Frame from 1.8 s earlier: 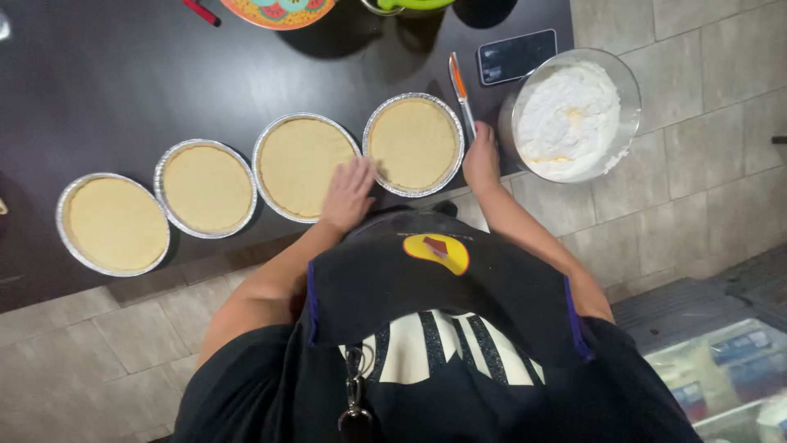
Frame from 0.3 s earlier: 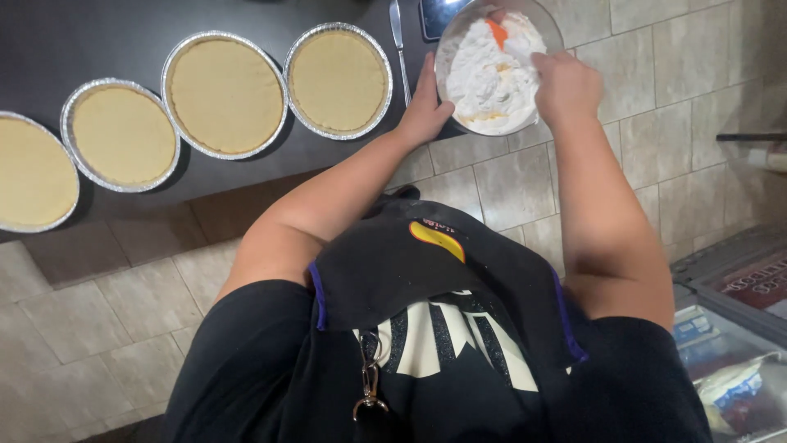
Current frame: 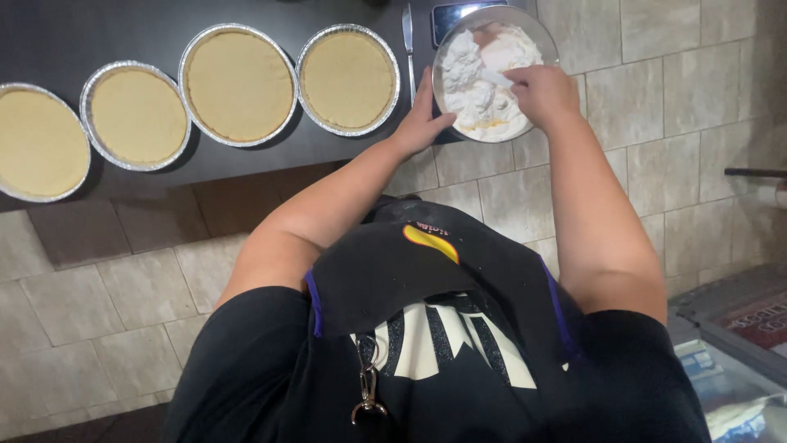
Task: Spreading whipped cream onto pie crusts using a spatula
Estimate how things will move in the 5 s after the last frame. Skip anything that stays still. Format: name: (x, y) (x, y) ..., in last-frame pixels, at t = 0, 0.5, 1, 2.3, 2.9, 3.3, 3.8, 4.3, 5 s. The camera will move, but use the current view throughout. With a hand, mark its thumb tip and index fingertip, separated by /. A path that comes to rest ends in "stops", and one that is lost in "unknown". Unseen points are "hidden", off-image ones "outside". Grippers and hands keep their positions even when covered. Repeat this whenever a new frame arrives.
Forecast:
orange spatula with white handle: (489, 75) (503, 86) (375, 86) (538, 57) (492, 68) (498, 76) (232, 74) (245, 55) (534, 80)
left hand: (455, 115)/(431, 68) (403, 151)/(398, 94) (296, 157)/(299, 134) (438, 117)/(428, 69) (436, 116)/(431, 67) (369, 138)/(377, 115) (269, 174)/(273, 156) (262, 172)/(267, 153) (430, 136)/(423, 84)
right hand: (518, 88)/(505, 76) (527, 108)/(522, 86) (395, 124)/(390, 103) (576, 100)/(570, 85) (523, 74)/(512, 68) (528, 95)/(521, 79) (279, 95)/(261, 84) (291, 78)/(275, 62) (564, 123)/(559, 109)

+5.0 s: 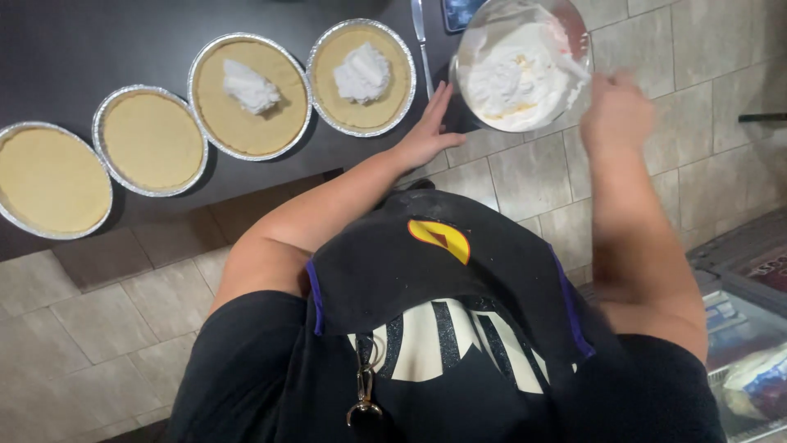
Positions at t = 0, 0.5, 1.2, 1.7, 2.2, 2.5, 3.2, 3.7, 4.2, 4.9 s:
orange spatula with white handle: (571, 65) (515, 63) (314, 74) (257, 104) (419, 39) (584, 72) (510, 111) (533, 76) (192, 115) (131, 138)
left hand: (465, 137)/(452, 82) (472, 137)/(456, 80) (342, 184)/(342, 164) (295, 200)/(293, 180) (354, 171)/(355, 148) (448, 148)/(443, 103) (480, 145)/(466, 86) (385, 175)/(380, 147) (249, 213)/(248, 193) (199, 228)/(196, 209)
right hand: (606, 109)/(599, 94) (546, 77)/(532, 70) (365, 93)/(347, 76) (312, 120)/(282, 108) (470, 79)/(459, 57) (619, 112)/(614, 100) (542, 128)/(537, 118) (558, 109)/(553, 98) (237, 117)/(225, 108) (174, 133)/(161, 129)

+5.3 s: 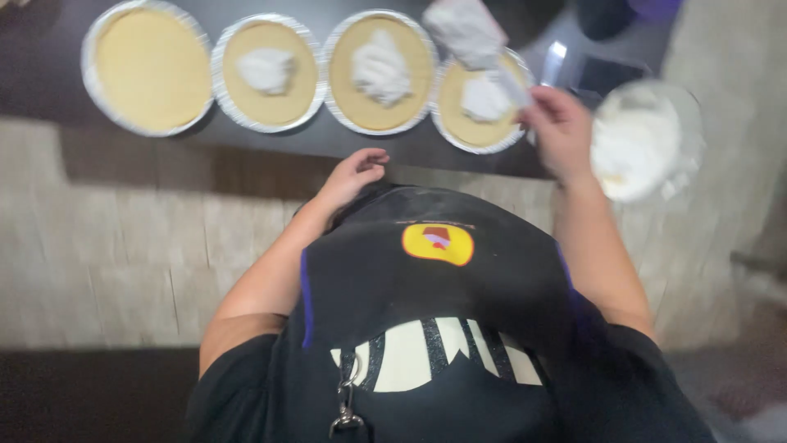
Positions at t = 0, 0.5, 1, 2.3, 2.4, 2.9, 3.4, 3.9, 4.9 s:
orange spatula with white handle: (498, 71) (651, 178) (613, 183) (273, 67) (284, 54) (664, 93) (665, 173) (628, 176) (205, 41)
left hand: (382, 172)/(385, 154) (570, 202)/(571, 152) (571, 209)/(582, 155) (301, 203)/(301, 181) (305, 198)/(305, 176) (417, 175)/(426, 154) (564, 203)/(572, 153) (578, 206)/(576, 153) (292, 210)/(288, 190)
right hand: (525, 107)/(526, 95) (677, 216)/(671, 207) (634, 214)/(634, 205) (328, 82)/(305, 72) (328, 73)/(311, 65) (667, 146)/(666, 138) (695, 213)/(682, 201) (656, 195)/(644, 184) (270, 55)/(241, 43)

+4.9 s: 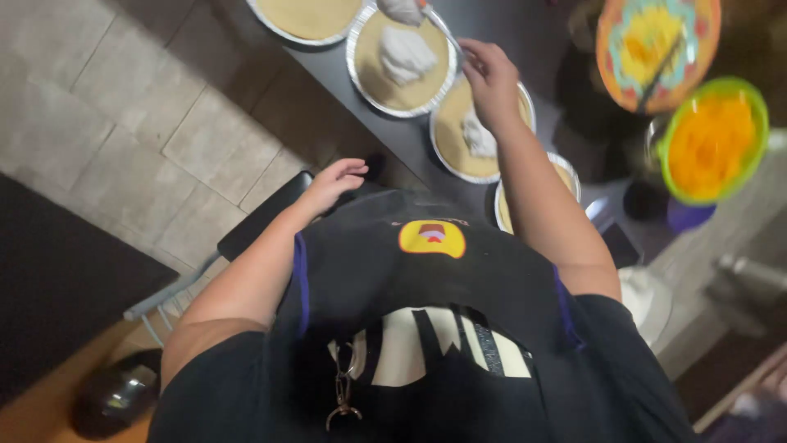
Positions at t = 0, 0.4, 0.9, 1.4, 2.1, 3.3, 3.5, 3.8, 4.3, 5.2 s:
orange spatula with white handle: (433, 17) outside (450, 7) (678, 340) (621, 305) (500, 64) outside outside outside (634, 324)
left hand: (358, 182)/(364, 163) (315, 177)/(314, 155) (375, 158)/(380, 138) (515, 254)/(527, 243) (579, 311)/(610, 271) (391, 188)/(398, 171) (340, 173)/(344, 155) (298, 177)/(299, 157) (319, 168)/(325, 150) (557, 303)/(577, 270)
right hand: (468, 67)/(458, 43) outside/(369, 18) (471, 59)/(459, 47) (676, 384)/(677, 380) (615, 331)/(614, 340) (522, 114)/(516, 100) (405, 12)/outside (363, 22)/outside (425, 18)/(416, 11) (635, 362)/(635, 346)

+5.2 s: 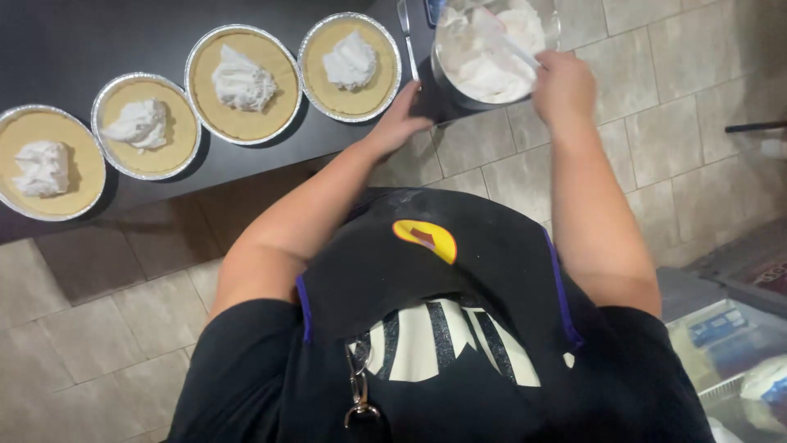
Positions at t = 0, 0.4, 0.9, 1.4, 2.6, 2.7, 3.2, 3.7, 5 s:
orange spatula with white handle: (510, 47) (467, 56) (458, 32) (131, 75) (364, 20) (458, 16) (487, 75) (482, 89) hidden
pie crust in foil pan: (47, 162) (47, 162) (47, 162) (47, 162) (47, 162) (47, 162) (47, 162) (47, 162) (44, 128)
metal chair with black seat: (244, 340) (244, 340) (244, 340) (244, 340) (238, 305) (240, 300) (270, 303) (267, 360) hidden
left hand: (431, 122)/(419, 79) (436, 104)/(428, 50) (344, 183)/(348, 171) (252, 282)/(249, 281) (224, 416)/(220, 442) (226, 411)/(211, 430) (266, 432)/(263, 434) (267, 374)/(271, 392) (14, 192)/(10, 175)
right hand: (544, 73)/(532, 61) (502, 84)/(484, 79) (485, 72)/(479, 57) (172, 74)/(156, 70) (409, 44)/(397, 25) (505, 40)/(497, 23) (492, 80)/(495, 59) (303, 153)/(308, 158) (191, 184)/(192, 175)

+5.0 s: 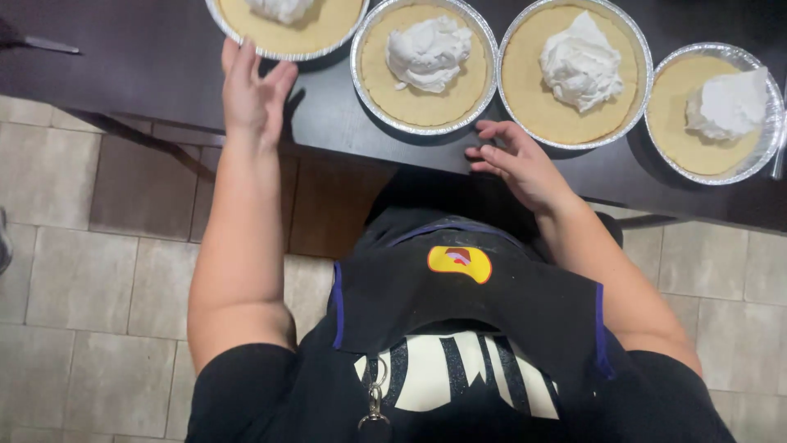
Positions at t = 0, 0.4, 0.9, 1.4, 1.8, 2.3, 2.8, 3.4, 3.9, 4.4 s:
metal table knife: (780, 150) (780, 150) (780, 150) (780, 150) (780, 150) (772, 139) (767, 127) (594, 155) (577, 127) (582, 131)
pie crust in foil pan: (713, 113) (713, 113) (713, 113) (713, 113) (708, 120) (652, 105) (605, 118) (548, 111) (552, 104) (561, 103)
pie crust in foil pan: (575, 70) (575, 70) (575, 70) (588, 38) (548, 14) stops
pie crust in foil pan: (424, 64) (418, 61) (332, 42) (333, 48) stops
pie crust in foil pan: (285, 6) outside outside outside outside outside hidden hidden hidden hidden
left hand: (246, 40)/(241, 24) (355, 68)/(340, 14) (270, 38)/outside (529, 114)/(527, 107) (589, 133)/(607, 115) (613, 147)/(625, 133) (561, 145)/(572, 145) (530, 164)/(521, 167) (513, 137)/(505, 144) (522, 146)/(515, 151)
right hand: (484, 151)/(486, 140) (463, 130)/(467, 120) (666, 173)/(664, 172) (621, 124)/(623, 124) (785, 149)/outside (779, 146)/outside (767, 159)/(764, 155) (637, 164)/(626, 155) (628, 143)/(606, 134) (629, 142)/(610, 136)

